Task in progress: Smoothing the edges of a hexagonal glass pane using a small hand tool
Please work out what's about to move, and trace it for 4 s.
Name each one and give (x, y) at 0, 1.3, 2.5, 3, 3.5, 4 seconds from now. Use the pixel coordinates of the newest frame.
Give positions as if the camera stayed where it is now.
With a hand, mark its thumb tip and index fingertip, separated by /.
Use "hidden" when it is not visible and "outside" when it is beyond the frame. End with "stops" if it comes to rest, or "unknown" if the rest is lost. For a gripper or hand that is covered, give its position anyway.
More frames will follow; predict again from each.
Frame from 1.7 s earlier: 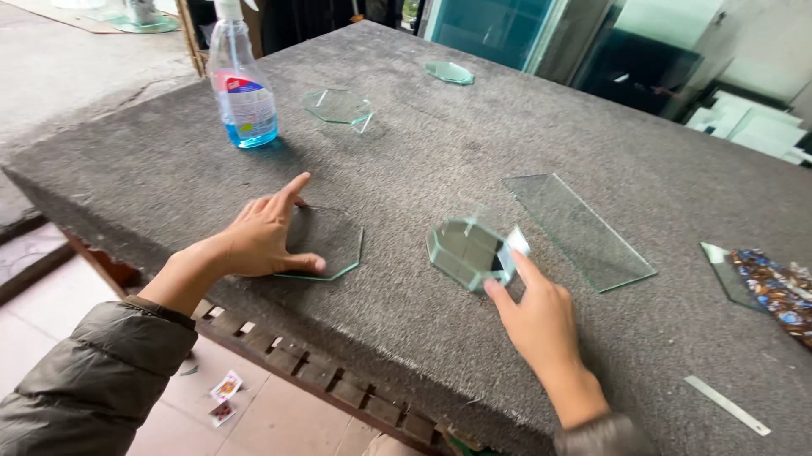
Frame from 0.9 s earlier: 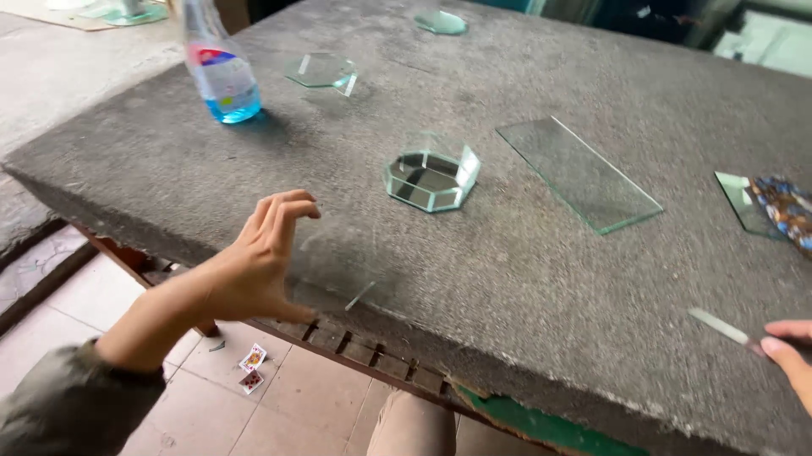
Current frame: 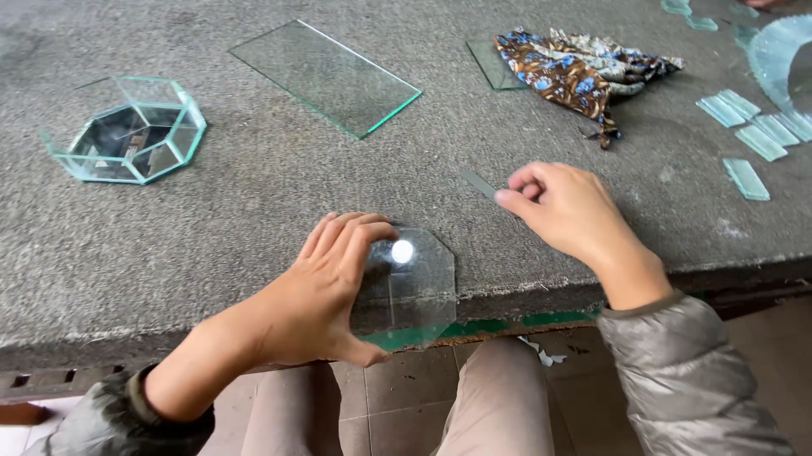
thin metal blade tool: (490, 191) (494, 224) (467, 339) (456, 346) (501, 404) (496, 408)
left hand: (388, 367)/(396, 241) (397, 369)/(399, 244) (406, 367)/(403, 250) (410, 363)/(401, 245) (411, 363)/(405, 250) (404, 366)/(405, 250)
right hand: (501, 198)/(510, 195) (485, 232)/(480, 213) (459, 338)/(457, 339) (449, 343)/(449, 346) (494, 355)/(486, 375) (491, 365)/(481, 374)

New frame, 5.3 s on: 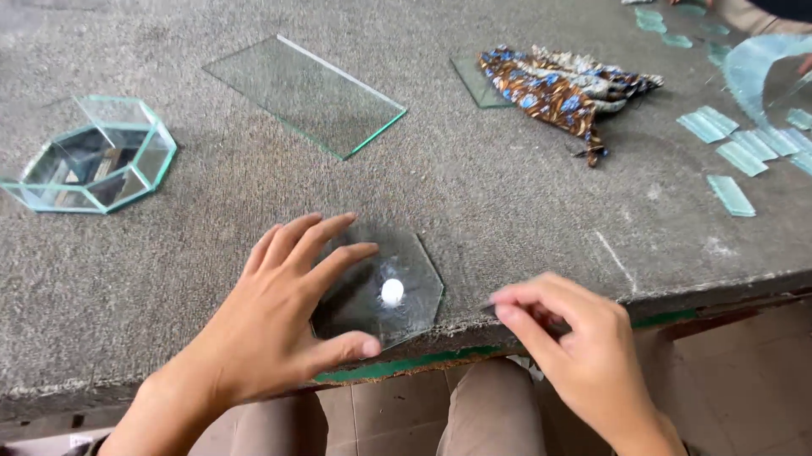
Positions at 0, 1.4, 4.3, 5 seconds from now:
thin metal blade tool: (513, 312) (465, 294) hidden hidden
left hand: (383, 354)/(378, 254) (390, 363)/(369, 259) (321, 373)/(288, 329) (389, 393)/(380, 327)
right hand: (503, 309)/(494, 312) (457, 293)/(459, 301) unknown

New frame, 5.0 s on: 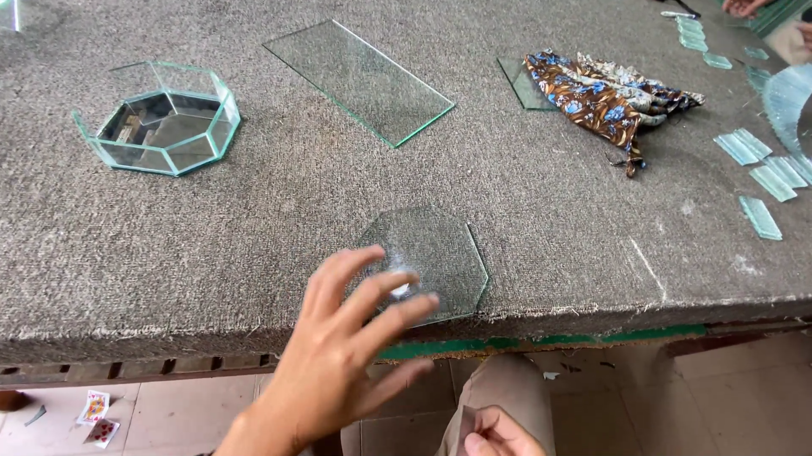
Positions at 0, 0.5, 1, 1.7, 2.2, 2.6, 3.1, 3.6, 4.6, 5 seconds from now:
flat polygonal clear glass pane: (424, 265) (451, 282) (449, 279) (443, 261) (449, 259) (446, 261) (455, 271) stops
thin metal blade tool: hidden (503, 435) (521, 393) (502, 306) (505, 316) (507, 324) (523, 396) (514, 329) (518, 324) (515, 322)
left hand: (434, 363)/(433, 301) (428, 384)/(430, 259) (459, 360)/(461, 257) (467, 326)/(445, 234) (467, 325)/(447, 233) (465, 326)/(448, 236) (464, 344)/(454, 245) (465, 345)/(456, 244) (464, 347)/(457, 247) (447, 355)/(464, 258)

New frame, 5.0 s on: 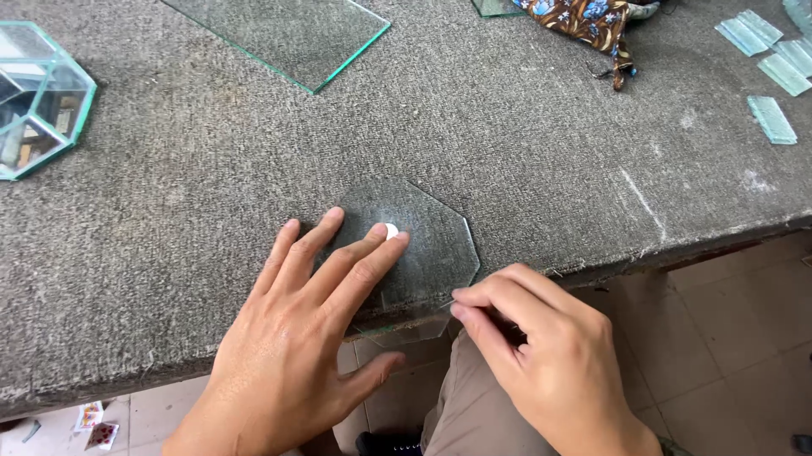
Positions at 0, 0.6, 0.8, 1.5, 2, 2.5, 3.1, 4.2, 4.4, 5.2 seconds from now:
flat polygonal clear glass pane: (398, 260) (400, 262) (400, 262) (398, 264) (399, 259) (400, 260) (405, 260) (402, 270) (403, 270) (400, 294)
thin metal blade tool: (477, 313) (443, 343) (451, 339) (456, 341) (464, 330) (467, 332) (469, 328) (509, 304) (514, 306) (501, 322)
left hand: (402, 357)/(403, 239) (422, 347)/(391, 224) (422, 347)/(391, 224) (432, 340)/(388, 224) (431, 339)/(389, 222) (434, 340)/(388, 222) (424, 327)/(397, 234) (449, 340)/(413, 276) (456, 382)/(421, 271) (434, 385)/(409, 302)
right hand: (461, 300)/(461, 306) (440, 330)/(442, 339) (450, 323)/(448, 334) (456, 328)/(455, 335) (466, 325)/(462, 331) (462, 327)/(461, 336) (473, 321)/(469, 328) (508, 301)/(502, 302) (509, 305)/(505, 300) (492, 321)/(489, 328)

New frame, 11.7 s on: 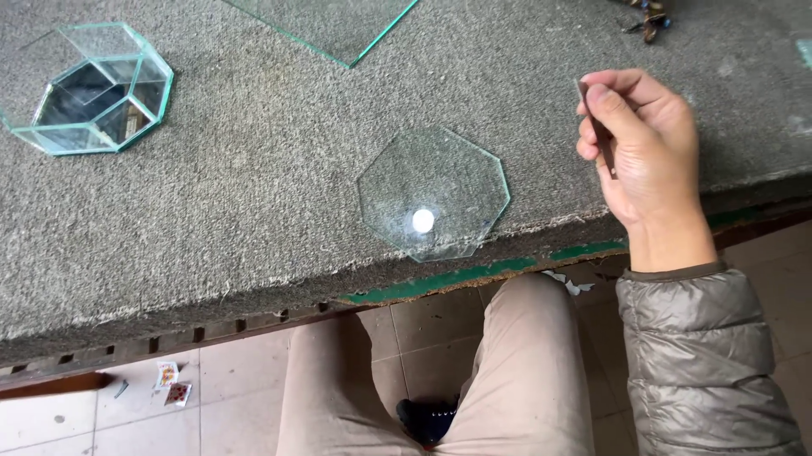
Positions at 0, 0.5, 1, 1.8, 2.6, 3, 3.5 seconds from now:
flat polygonal clear glass pane: (433, 193) (433, 193) (433, 193) (433, 193) (428, 224) stops
thin metal blade tool: (599, 129) (599, 132) (607, 125) (587, 162) (502, 269) (484, 273) (491, 261)
right hand: (588, 92)/(587, 88) (592, 94)/(584, 87) (601, 91)/(593, 82) (572, 131)/(561, 116) (504, 268)/(494, 267) (489, 265)/(479, 263) (484, 268)/(475, 265)

